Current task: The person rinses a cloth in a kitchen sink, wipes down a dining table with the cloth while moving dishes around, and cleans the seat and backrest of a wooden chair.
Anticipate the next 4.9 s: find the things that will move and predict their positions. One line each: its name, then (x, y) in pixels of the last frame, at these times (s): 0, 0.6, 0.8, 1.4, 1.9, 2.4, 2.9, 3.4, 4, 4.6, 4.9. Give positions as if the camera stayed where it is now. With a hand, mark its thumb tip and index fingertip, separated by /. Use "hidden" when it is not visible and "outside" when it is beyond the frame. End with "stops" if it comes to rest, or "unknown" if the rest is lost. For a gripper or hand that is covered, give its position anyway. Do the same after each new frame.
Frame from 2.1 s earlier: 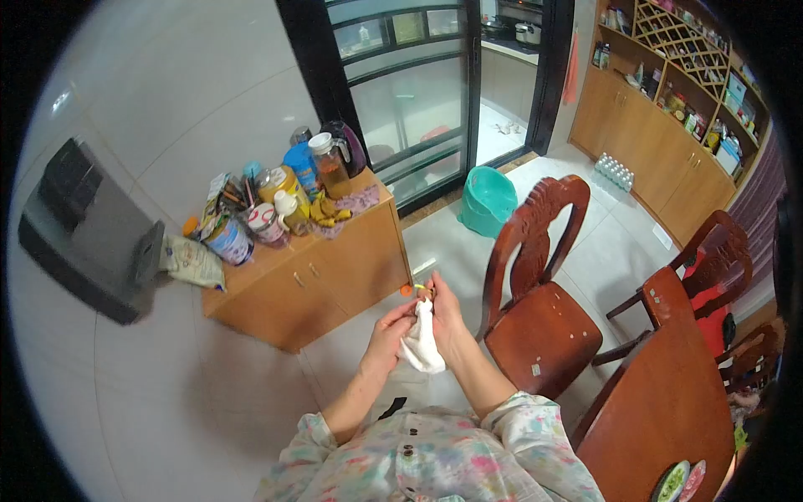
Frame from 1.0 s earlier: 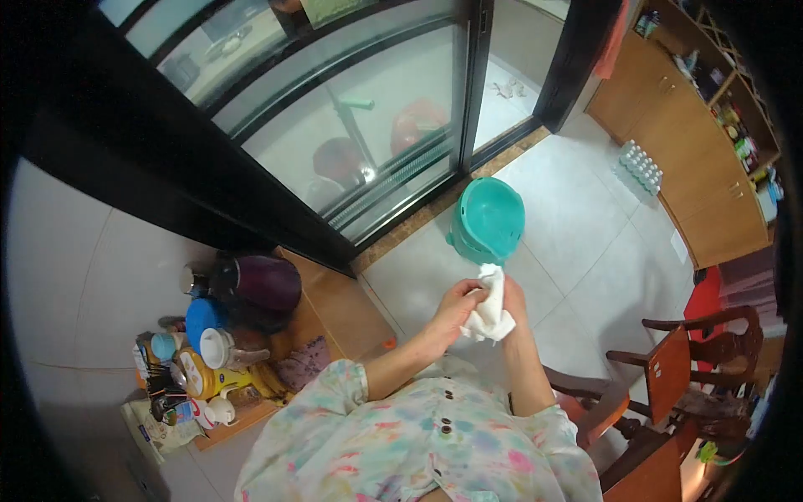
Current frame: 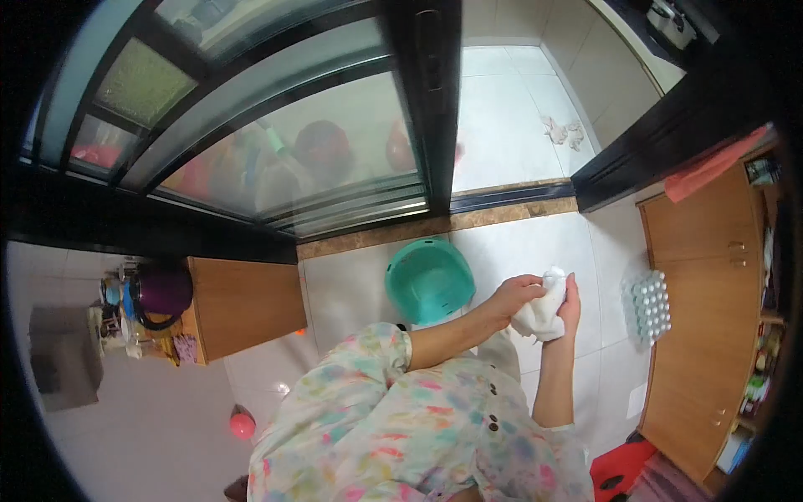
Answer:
white cloth: (542, 309) (556, 172) (537, 129) (460, 85) (425, 111) (419, 98) outside outside outside outside outside
left hand: (544, 291)/(549, 285) (548, 159)/(547, 154) (527, 120)/(525, 118) (445, 80)/(445, 83) (411, 110)/(413, 109) (410, 98)/(410, 101) outside outside outside outside outside
right hand: (572, 274)/(553, 272) (563, 147)/(564, 154) (539, 104)/(540, 109) (454, 70)/(450, 72) (420, 102)/(419, 107) (422, 76)/(423, 82) outside outside outside outside outside

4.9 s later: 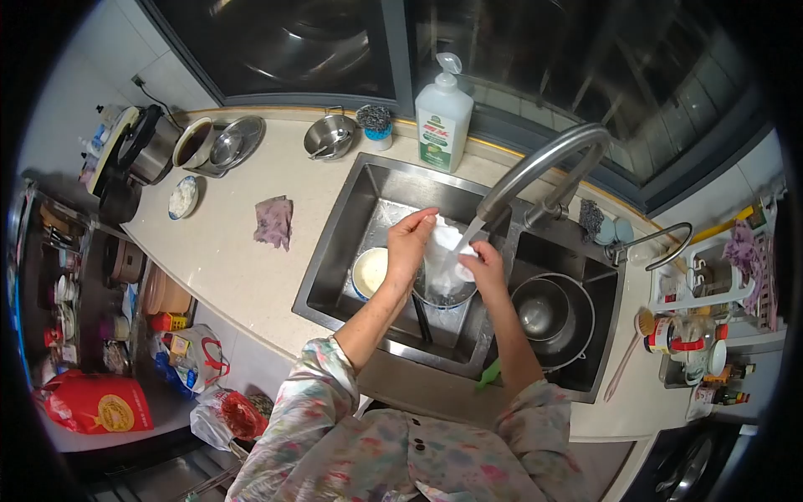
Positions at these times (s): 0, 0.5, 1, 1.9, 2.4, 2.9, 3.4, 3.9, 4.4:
white cloth: (449, 251) (455, 268) (453, 271) (447, 278) (438, 263) (448, 262) (443, 270) (447, 293) (424, 283)
left hand: (432, 218)/(435, 211) (443, 257)/(442, 252) (450, 264)/(444, 262) (461, 290)/(458, 269) (441, 268)/(438, 257) (441, 262)/(447, 245) (424, 266)/(431, 271) (441, 268)/(456, 274) (439, 305)/(435, 298)
right hand: (461, 257)/(461, 250) (470, 253)/(468, 250) (459, 263)/(447, 262) (440, 249)/(434, 251) (461, 248)/(455, 244) (446, 265)/(448, 257) (454, 263)/(448, 255) (449, 266)/(447, 257) (408, 265)/(405, 268)

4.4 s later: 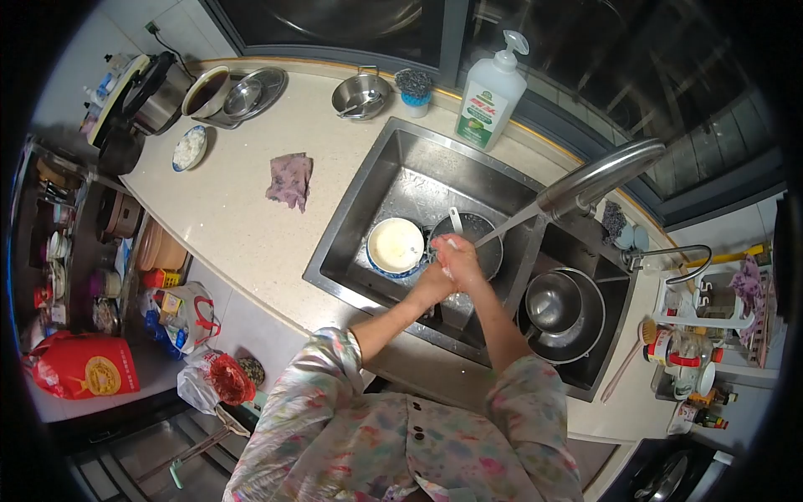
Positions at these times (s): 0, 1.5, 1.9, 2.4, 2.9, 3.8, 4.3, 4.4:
white cloth: (449, 261) (507, 82) (510, 84) (509, 78) (486, 79) (312, 379) (302, 464) (296, 488)
left hand: (462, 286)/(457, 278) (522, 88)/(515, 74) (515, 85)/(515, 74) (508, 77)/(512, 64) (478, 84)/(485, 66) (312, 413)/(300, 384) (311, 485)/(297, 469) (302, 501)/(290, 486)
right hand: (435, 240)/(431, 243) (536, 37)/(529, 24) (513, 39)/(512, 29) (507, 39)/(515, 34) (507, 43)/(510, 33) (331, 361)/(318, 354) (310, 456)/(303, 449) (301, 485)/(292, 477)

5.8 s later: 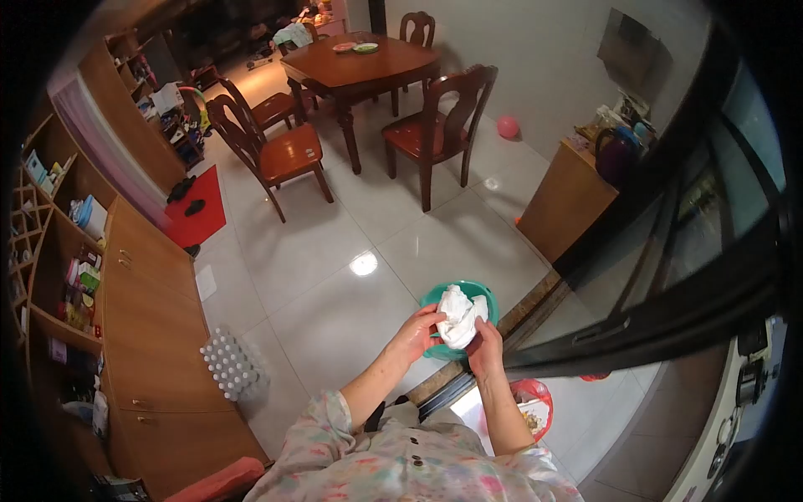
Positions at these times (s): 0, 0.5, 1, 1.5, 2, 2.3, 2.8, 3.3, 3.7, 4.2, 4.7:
white cloth: (459, 315) (418, 197) (439, 133) (515, 101) (522, 56) (515, 53) (494, 41) (438, 36) (421, 48) (393, 42) (398, 57)
left hand: (444, 313)/(449, 304) (402, 195)/(406, 187) (428, 126)/(433, 125) (506, 91)/(511, 93) (517, 49)/(518, 50) (510, 47)/(510, 49) (492, 41)/(488, 41) (440, 29)/(432, 30) (430, 52)/(422, 52) (402, 44)/(395, 44) (410, 57)/(403, 56)
right hand: (478, 317)/(472, 310) (434, 191)/(428, 188) (453, 133)/(450, 134) (525, 107)/(524, 106) (532, 59)/(527, 59) (523, 53)/(519, 55) (498, 39)/(493, 40) (446, 41)/(443, 44) (427, 51)/(420, 49) (400, 44)/(393, 43) (404, 56)/(400, 58)

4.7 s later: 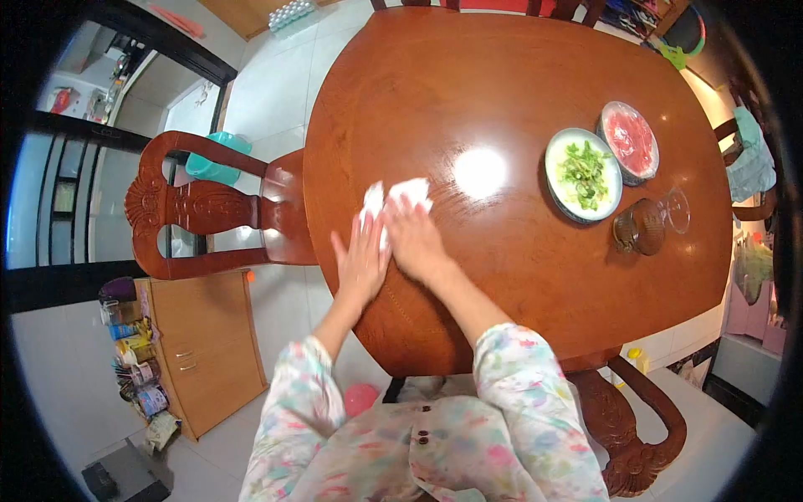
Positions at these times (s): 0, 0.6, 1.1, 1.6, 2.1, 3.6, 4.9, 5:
white cloth: (393, 205) (450, 214) (522, 306) (370, 148) (450, 305) (620, 278) (575, 292) (575, 292)
bowl of green vegetables: (583, 174) (583, 174) (583, 174) (583, 174) (583, 174) (583, 174) (489, 160) (472, 161)
left hand: (386, 251)/(379, 216) (439, 266)/(432, 227) (491, 340)/(503, 307) (358, 178)/(354, 153) (432, 356)/(433, 317) (600, 293)/(611, 270) (438, 145)/(446, 148) (419, 145)/(430, 154)
right hand: (398, 233)/(387, 210) (442, 250)/(439, 221) (502, 336)/(513, 308) (371, 171)/(369, 146) (443, 338)/(439, 308) (610, 296)/(625, 274) (527, 189)/(535, 178) (515, 195)/(518, 183)

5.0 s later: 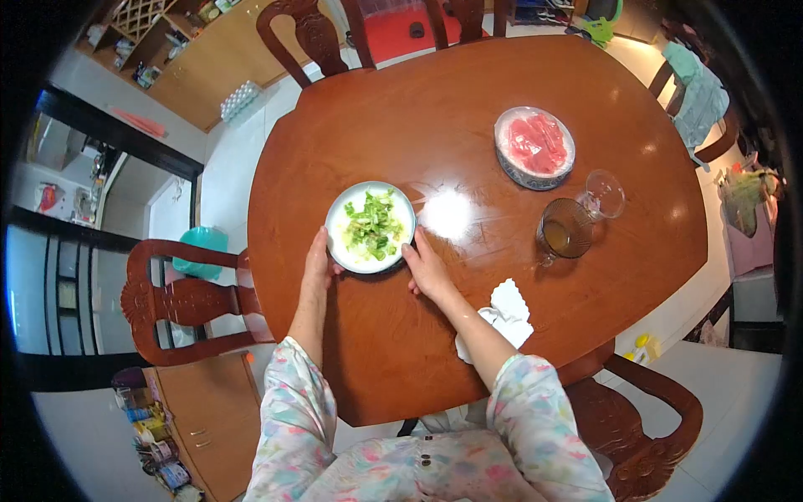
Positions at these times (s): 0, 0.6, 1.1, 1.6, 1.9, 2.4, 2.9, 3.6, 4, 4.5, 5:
white cloth: (501, 320) (453, 232) (499, 266) (328, 333) (340, 339) (473, 247) (502, 239) (492, 343) (498, 345) (530, 349) (589, 328)
left hand: (323, 227)/(338, 230) (454, 277)/(450, 250) (483, 303)/(490, 275) (345, 372)/(329, 352) (353, 377)/(341, 354) (450, 277)/(462, 258) (492, 269)/(498, 246) (494, 378)/(491, 353) (508, 378)/(499, 356) (538, 379)/(533, 359) (597, 352)/(589, 330)
right hand: (405, 249)/(417, 233) (467, 258)/(459, 236) (499, 300)/(505, 273) (345, 356)/(328, 340) (360, 360)/(350, 347) (486, 268)/(484, 251) (504, 266)/(509, 243) (503, 358)/(502, 339) (514, 361)/(509, 344) (546, 362)/(541, 343) (603, 335)/(596, 321)

